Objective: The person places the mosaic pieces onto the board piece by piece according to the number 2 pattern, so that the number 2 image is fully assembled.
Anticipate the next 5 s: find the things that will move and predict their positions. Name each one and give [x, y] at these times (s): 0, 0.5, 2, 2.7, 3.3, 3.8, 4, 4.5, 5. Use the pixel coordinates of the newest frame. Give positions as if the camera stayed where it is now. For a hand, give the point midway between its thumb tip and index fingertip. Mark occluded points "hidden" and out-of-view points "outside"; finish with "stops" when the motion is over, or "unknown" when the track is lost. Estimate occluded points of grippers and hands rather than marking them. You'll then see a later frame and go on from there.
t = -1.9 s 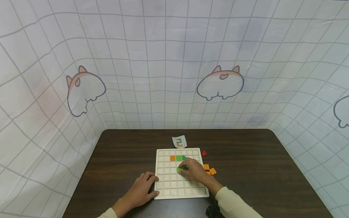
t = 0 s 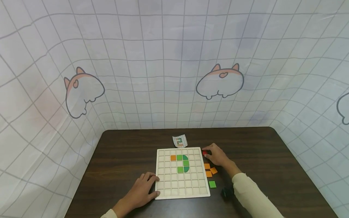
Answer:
red quarter-circle tile: [205, 153] [206, 153] [207, 156] [194, 158] [184, 163] [178, 165] [176, 167] [174, 170] [174, 170]
right hand: [202, 151] [203, 151] [201, 155] [191, 157] [183, 161] [177, 163] [175, 164] [173, 167] [173, 167]

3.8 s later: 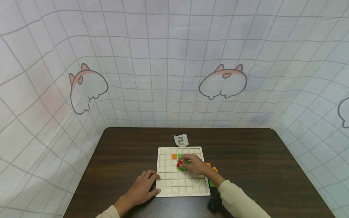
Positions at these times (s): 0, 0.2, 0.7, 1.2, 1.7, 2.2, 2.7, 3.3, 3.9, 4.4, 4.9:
red quarter-circle tile: [179, 163] [177, 165] [175, 168] stops
right hand: [178, 162] [176, 163] [174, 166] [174, 166] [174, 166] [174, 167] [175, 163] [199, 156] [210, 179] [209, 180] [208, 181]

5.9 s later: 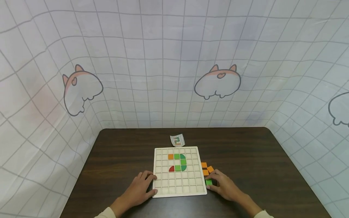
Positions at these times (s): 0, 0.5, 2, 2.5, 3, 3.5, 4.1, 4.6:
light green square tile: [209, 182] [206, 180] [181, 176] [178, 175] [174, 176] stops
right hand: [204, 181] [201, 177] [179, 175] [176, 174] [172, 175] stops

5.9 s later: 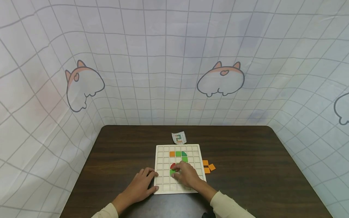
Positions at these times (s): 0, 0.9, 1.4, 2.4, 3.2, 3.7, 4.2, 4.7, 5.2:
orange square tile: [212, 167] [212, 167] [212, 167] [213, 168] [213, 168] [214, 167] [213, 168] [207, 168] [198, 169]
right hand: [171, 170] [182, 166] [204, 164] [209, 167] [208, 166] [209, 165] [208, 166] [203, 167] [195, 167]

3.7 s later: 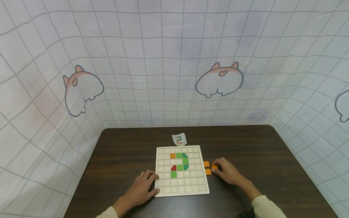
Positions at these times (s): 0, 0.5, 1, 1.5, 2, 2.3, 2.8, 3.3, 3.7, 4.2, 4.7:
orange square tile: [215, 168] [214, 169] [208, 169] [199, 170] [192, 172] [187, 175] [181, 178] [177, 181] [175, 181] stops
right hand: [210, 166] [209, 167] [204, 168] [195, 169] [189, 171] [185, 174] [180, 177] [176, 180] [174, 180] stops

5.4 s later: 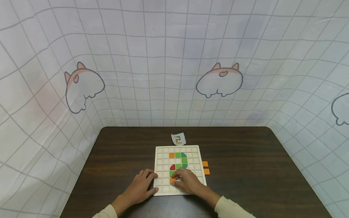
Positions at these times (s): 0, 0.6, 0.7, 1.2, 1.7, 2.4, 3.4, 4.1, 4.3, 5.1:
right hand: [171, 178] [174, 176] [176, 175] [194, 172] [202, 171] [204, 170] [204, 170] [203, 170] stops

